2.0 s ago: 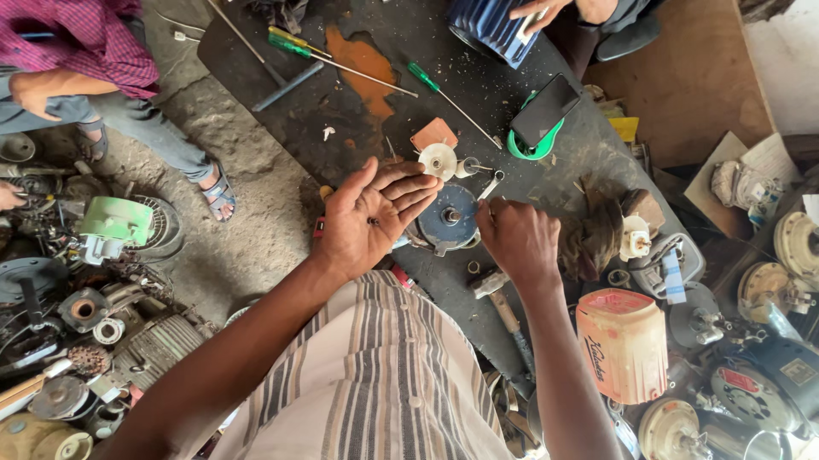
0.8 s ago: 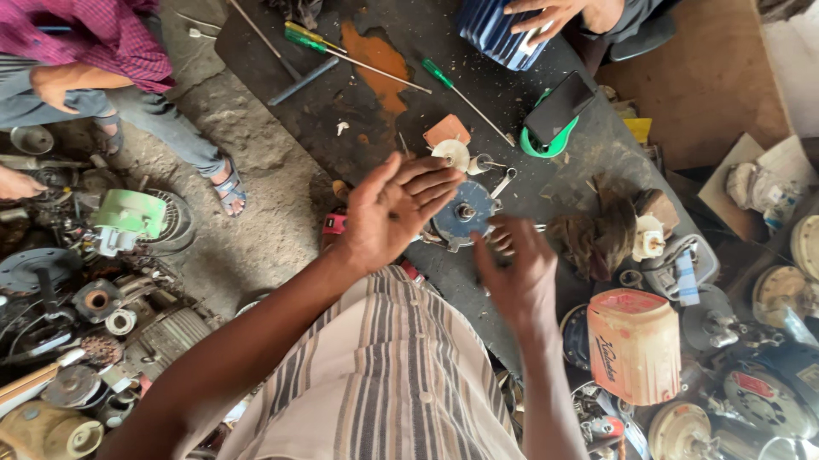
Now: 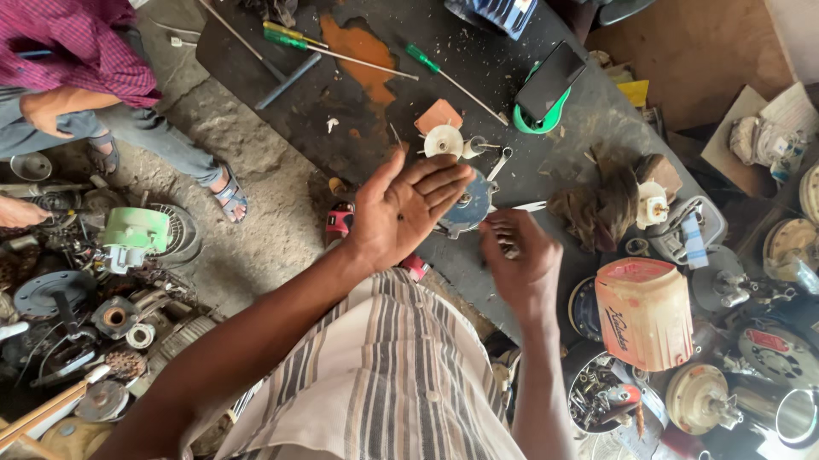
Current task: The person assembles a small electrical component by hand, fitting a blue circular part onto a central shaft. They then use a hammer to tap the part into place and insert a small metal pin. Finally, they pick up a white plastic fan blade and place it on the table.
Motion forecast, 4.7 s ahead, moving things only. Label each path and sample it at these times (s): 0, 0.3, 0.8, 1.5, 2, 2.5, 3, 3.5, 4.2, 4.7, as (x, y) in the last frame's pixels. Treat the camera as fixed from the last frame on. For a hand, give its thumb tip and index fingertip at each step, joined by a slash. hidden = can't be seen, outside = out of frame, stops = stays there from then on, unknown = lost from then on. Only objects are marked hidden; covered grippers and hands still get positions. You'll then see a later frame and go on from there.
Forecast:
tiny black nut: (399, 217) (397, 214) (388, 210) (369, 214) (358, 230) (361, 272) (375, 236) (375, 215) (391, 210) (390, 210)
left hand: (393, 149)/(453, 156) (391, 149)/(449, 156) (379, 144)/(436, 150) (352, 153)/(407, 150) (334, 173)/(387, 164) (325, 224)/(374, 206) (357, 173)/(413, 173) (378, 152)/(428, 168) (397, 145)/(446, 162) (397, 146)/(446, 162)
right hand: (483, 225)/(489, 215) (466, 241)/(469, 228) (462, 236)/(466, 224) (458, 231)/(468, 228) (451, 225)/(464, 227) (442, 218)/(461, 230) (460, 232)/(471, 227) (471, 236)/(475, 227) (460, 230)/(465, 221) (449, 226)/(469, 225)

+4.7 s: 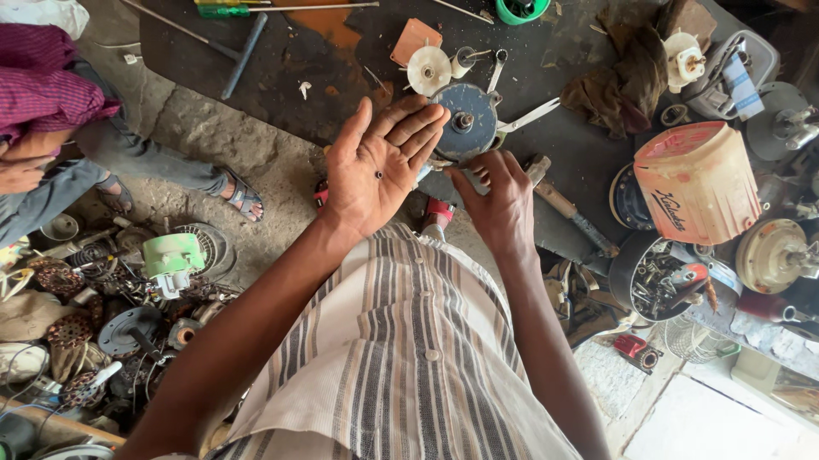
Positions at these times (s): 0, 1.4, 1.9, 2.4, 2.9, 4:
tiny black nut: (377, 175) (371, 174) (362, 175) (365, 177) (367, 175) (359, 179)
left hand: (360, 102)/(420, 100) (353, 104)/(415, 102) (338, 104)/(400, 99) (346, 105)/(404, 102) (350, 103)/(408, 102) (344, 108)/(398, 104)

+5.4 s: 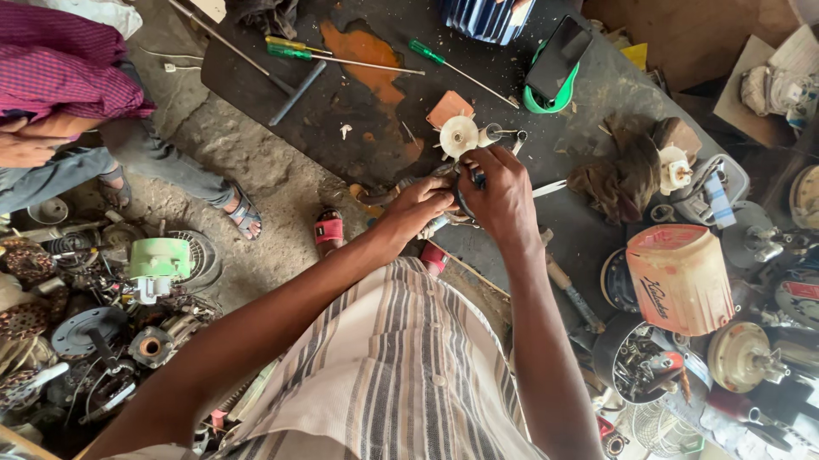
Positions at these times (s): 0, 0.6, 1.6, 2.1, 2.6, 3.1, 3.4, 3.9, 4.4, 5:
white plastic fan blade: (458, 135) (458, 135) (458, 135) (458, 135) (458, 135) (458, 135) (456, 153) (481, 125) (510, 201) (509, 189)
motor assembly with blue circular cover: (458, 194) (461, 195) (459, 193) (463, 198) (475, 186) (475, 186) (475, 186) (475, 186) (480, 198) (475, 198)
left hand: (448, 196)/(457, 184) (452, 199)/(456, 186) (452, 198)/(461, 190) (449, 199)/(457, 191) (418, 226)/(417, 215) (384, 224)/(381, 215) (308, 284)/(305, 276) (352, 228)/(349, 221) (461, 188)/(457, 168) (506, 188)/(493, 152)
right hand: (466, 171)/(468, 156) (460, 160)/(473, 162) (462, 160)/(473, 160) (466, 163)/(480, 169) (535, 194)/(532, 203) (517, 117)/(513, 125) (467, 144)/(454, 125) (510, 130)/(509, 116) (512, 239)/(517, 234) (506, 220)/(523, 218)

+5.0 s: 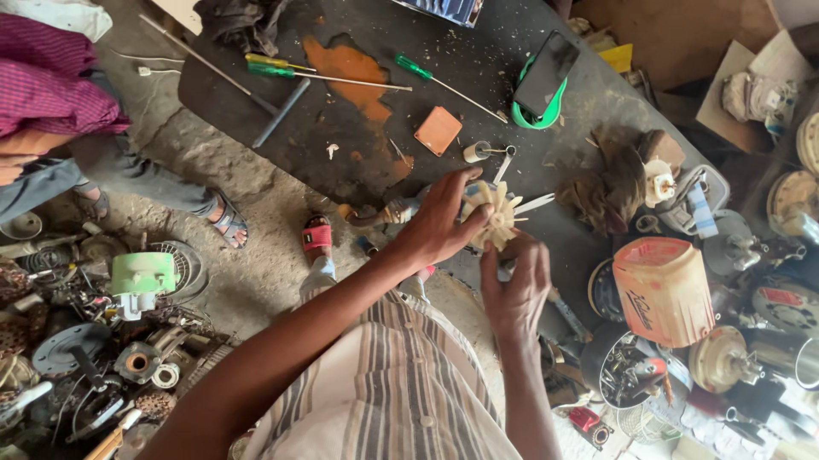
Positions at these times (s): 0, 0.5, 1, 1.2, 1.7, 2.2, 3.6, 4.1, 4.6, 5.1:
white plastic fan blade: (493, 213) (489, 209) (490, 208) (487, 212) (493, 203) (483, 215) hidden (475, 206) (516, 202) (545, 212)
motor assembly with blue circular cover: (458, 220) (458, 218) (458, 218) (454, 222) (458, 221) (450, 219) (439, 217) (437, 210) (459, 202) (487, 201)
left hand: (489, 210)/(476, 170) (490, 202)/(474, 172) (492, 200)/(476, 162) (493, 203)/(478, 161) (496, 200)/(496, 165) (482, 237)/(480, 178) (388, 252)/(373, 210) (378, 236)/(367, 209) (388, 228)/(373, 219) (422, 237)/(407, 221)
right hand: (489, 243)/(506, 242) (486, 228)/(500, 194) (482, 226)/(499, 192) (480, 225)/(497, 192) (478, 221)/(502, 191) (542, 130)/(553, 105) (469, 135)/(472, 128) (553, 170)/(522, 168) (501, 210)/(533, 190) (549, 213)/(552, 204)

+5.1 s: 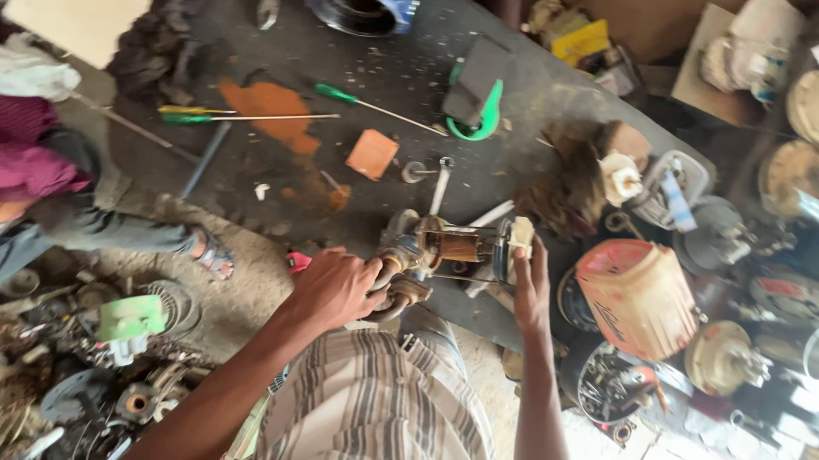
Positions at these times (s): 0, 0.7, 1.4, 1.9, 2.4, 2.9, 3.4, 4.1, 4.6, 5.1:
white plastic fan blade: (521, 248) (541, 267) (537, 253) hidden hidden hidden hidden hidden (506, 275) (508, 275)
motor assembly with blue circular cover: (452, 248) (476, 261) (449, 248) (444, 247) (440, 241) (427, 240) (431, 240) (434, 238) (451, 244) (449, 245)
left hand: (383, 296)/(367, 279) (427, 303)/(416, 300) (455, 304)/(449, 289) (463, 296)/(462, 282) (462, 297)/(464, 272) (460, 291)/(463, 273) (458, 283)/(462, 267) (457, 284)/(453, 271) (453, 285)/(450, 266) (453, 280)/(447, 275)
right hand: (523, 251)/(531, 234) (535, 267)/(557, 248) (419, 173)/(425, 145) (421, 136)/(412, 129) (396, 138)/(395, 127) (368, 155)/(364, 155) (366, 139)/(359, 132) (376, 126)/(367, 119) (394, 181)/(395, 171) (396, 177)/(401, 169)

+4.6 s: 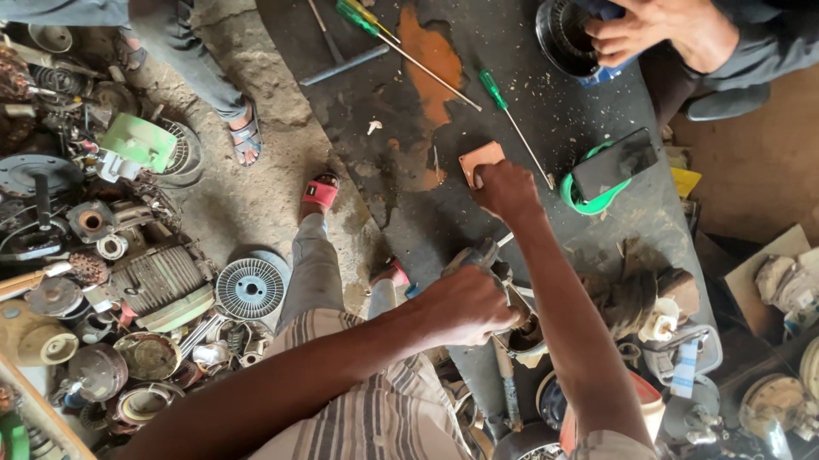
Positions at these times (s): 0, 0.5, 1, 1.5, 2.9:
white plastic fan blade: (530, 354) (529, 353) (530, 357) (538, 361) (547, 357)
motor assembly with blue circular cover: (502, 294) (498, 292) (502, 298) (517, 309) (499, 299)
small white cylindrical capacitor: (508, 207) (508, 207) (508, 207) (512, 206) (527, 251)
left hand: (482, 331)/(494, 316) (483, 326)/(484, 320) (480, 335)/(492, 324) (490, 341)/(505, 315) (483, 173)/(500, 131)
right hand: (475, 193)/(481, 185) (476, 189)/(484, 184) (600, 136)/(573, 147) (505, 217)/(528, 210) (533, 270)/(535, 283)

